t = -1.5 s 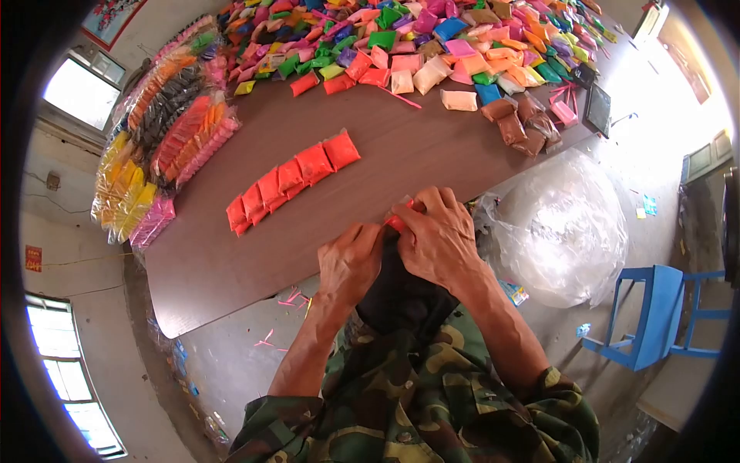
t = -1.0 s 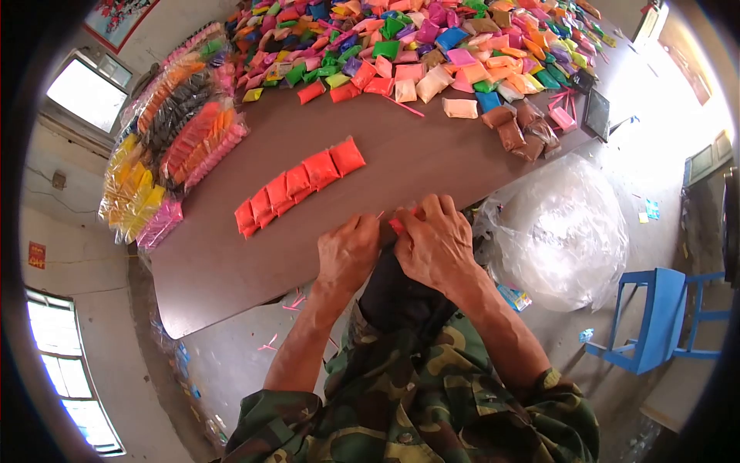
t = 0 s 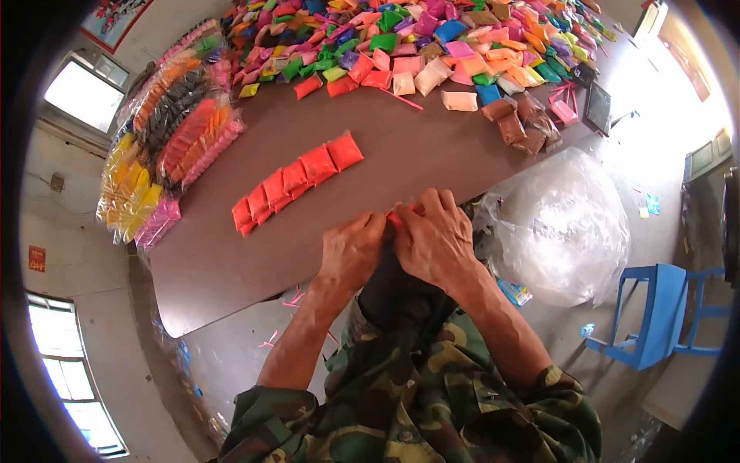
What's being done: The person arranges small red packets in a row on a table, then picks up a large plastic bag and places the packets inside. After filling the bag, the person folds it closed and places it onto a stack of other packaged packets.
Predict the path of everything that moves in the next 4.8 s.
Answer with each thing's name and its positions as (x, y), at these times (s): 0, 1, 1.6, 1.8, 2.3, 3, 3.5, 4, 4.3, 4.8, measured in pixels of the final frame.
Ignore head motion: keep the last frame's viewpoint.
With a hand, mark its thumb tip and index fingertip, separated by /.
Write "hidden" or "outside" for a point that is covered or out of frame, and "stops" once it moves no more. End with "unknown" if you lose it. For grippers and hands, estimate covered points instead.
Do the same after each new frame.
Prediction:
small red packet: (398, 218) (398, 221) (405, 225) (405, 226) (521, 217) (509, 241) (464, 239) (445, 220) stops
pink plastic knife tool: hidden hidden (376, 213) (381, 222) (413, 227) (463, 234) (454, 216) (451, 208) (449, 204) (447, 197)
left hand: (380, 227)/(376, 229) (380, 227)/(373, 232) (370, 217)/(364, 218) (377, 224)/(369, 225) (456, 250)/(445, 252) (462, 237)/(453, 242) (447, 226)/(443, 217) (430, 212)/(431, 203) (428, 211)/(431, 204) (428, 206)/(436, 199)
right hand: (407, 236)/(405, 215) (403, 233)/(402, 211) (405, 233)/(404, 213) (407, 231)/(404, 211) (534, 215)/(524, 196) (522, 242)/(509, 229) (472, 237)/(461, 227) (449, 212)/(445, 220) (448, 201)/(447, 224) (451, 200)/(450, 226)

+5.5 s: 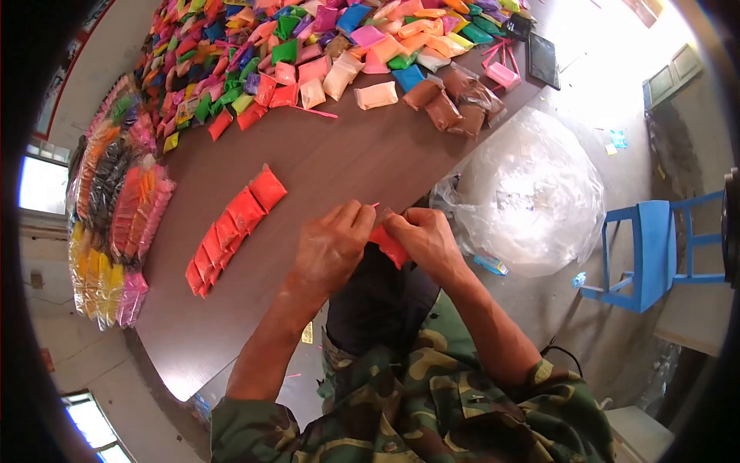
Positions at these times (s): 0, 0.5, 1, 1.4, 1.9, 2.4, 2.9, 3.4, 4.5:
pink plastic knife tool: (373, 206) (371, 193) (364, 226) (365, 220) (382, 213) (402, 205) (393, 209) stops
left hand: (360, 227)/(369, 218) (364, 216)/(365, 211) (354, 231)/(354, 224) (356, 226)/(355, 221) (367, 223)/(367, 216) (384, 214)/(386, 205) (379, 217)/(376, 213) (371, 220)/(373, 214) (379, 216)/(375, 214)

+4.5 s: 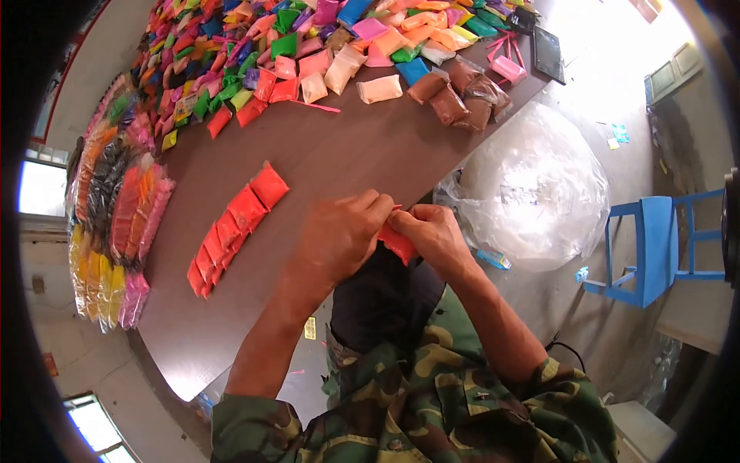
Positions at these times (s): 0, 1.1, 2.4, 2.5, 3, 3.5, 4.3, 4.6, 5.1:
small red packet: (397, 240) (403, 225) (359, 188) (325, 184) (262, 184) (263, 190) (262, 194) stops
pink plastic knife tool: (397, 207) hidden (281, 267) (266, 276) (262, 274) stops
left hand: (385, 212)/(380, 211) (389, 254)/(389, 250) (278, 276)/(274, 276) (268, 284)/(264, 284) (266, 284)/(259, 283) stops
right hand: (393, 211)/(396, 232) (418, 204)/(401, 216) (364, 174)/(366, 170) (326, 168)/(332, 163) (255, 165)/(263, 154) (260, 172)/(263, 164) (250, 189)/(246, 169) stops

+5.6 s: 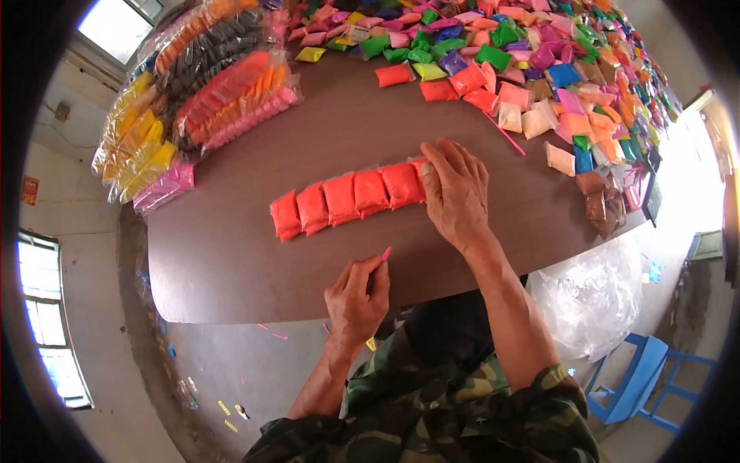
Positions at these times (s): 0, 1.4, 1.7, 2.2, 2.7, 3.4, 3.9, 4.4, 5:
pink plastic knife tool: (386, 253) (384, 259) (381, 256) (463, 224) (536, 193) (543, 194) stops
left hand: (384, 264)/(379, 261) (381, 267)/(379, 265) (380, 266)/(378, 264) (439, 260)/(441, 254) (534, 196)/(540, 190) (538, 194)/(540, 188) (548, 218)/(545, 208) (577, 269)/(583, 246) (559, 266)/(575, 245)
right hand: (424, 167)/(429, 145) (501, 222)/(512, 198) (518, 243)/(528, 224) (522, 243)/(530, 231) (516, 251)/(526, 243) (514, 251)/(525, 240) (514, 258)/(528, 249) (579, 277)/(589, 271) (551, 316)/(550, 323)

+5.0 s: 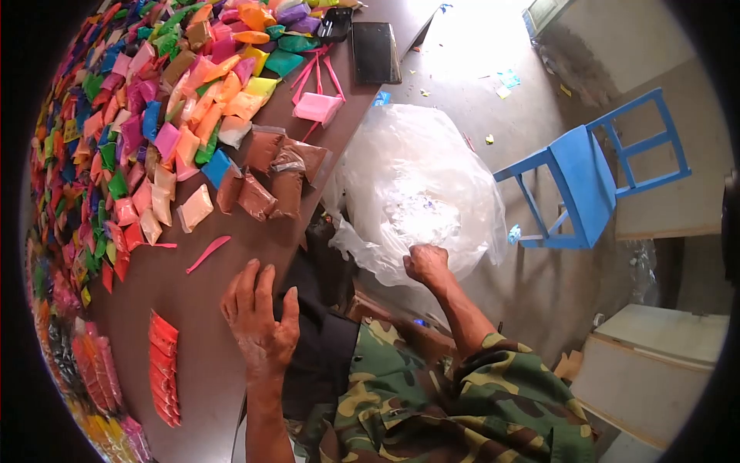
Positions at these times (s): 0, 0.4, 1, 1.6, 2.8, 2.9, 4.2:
clear plastic bag: hidden hidden (426, 214) (409, 176) (262, 404) (260, 402) (319, 460)
left hand: (286, 293)/(268, 269) (284, 294)/(268, 268) (284, 293)/(267, 269) (290, 296)/(268, 273) (183, 433)/(213, 449) (185, 427)/(214, 445) outside/(215, 450)
right hand: (406, 257)/(415, 260) (435, 250)/(434, 248) (450, 229)/(451, 232) (425, 192)/(423, 196) (357, 346)/(355, 359) (357, 349)/(353, 360) (450, 375)/(431, 335)

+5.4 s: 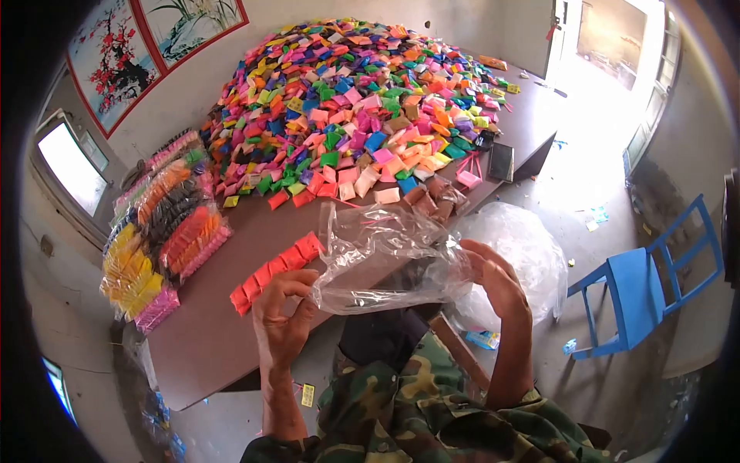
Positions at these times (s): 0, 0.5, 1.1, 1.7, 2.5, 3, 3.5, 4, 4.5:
clear plastic bag: (384, 257) (383, 266) (400, 264) (373, 291) (349, 248) (350, 257) (341, 264) (321, 280) (320, 292)
left hand: (316, 297)/(306, 293) (308, 311)/(293, 305) (326, 334)/(320, 322) (292, 285)/(295, 285) (251, 277)/(257, 278) (256, 275)/(264, 279) (304, 296)/(302, 289) (276, 314)/(281, 314) (267, 312)/(268, 312)
right hand: (482, 260)/(465, 242) (471, 246)/(458, 242) (494, 232)/(482, 222) (459, 244)/(451, 235) (495, 254)/(446, 240) (351, 326)/(338, 331) (339, 332)/(332, 334) (422, 268)/(406, 263) (420, 279)/(409, 275)

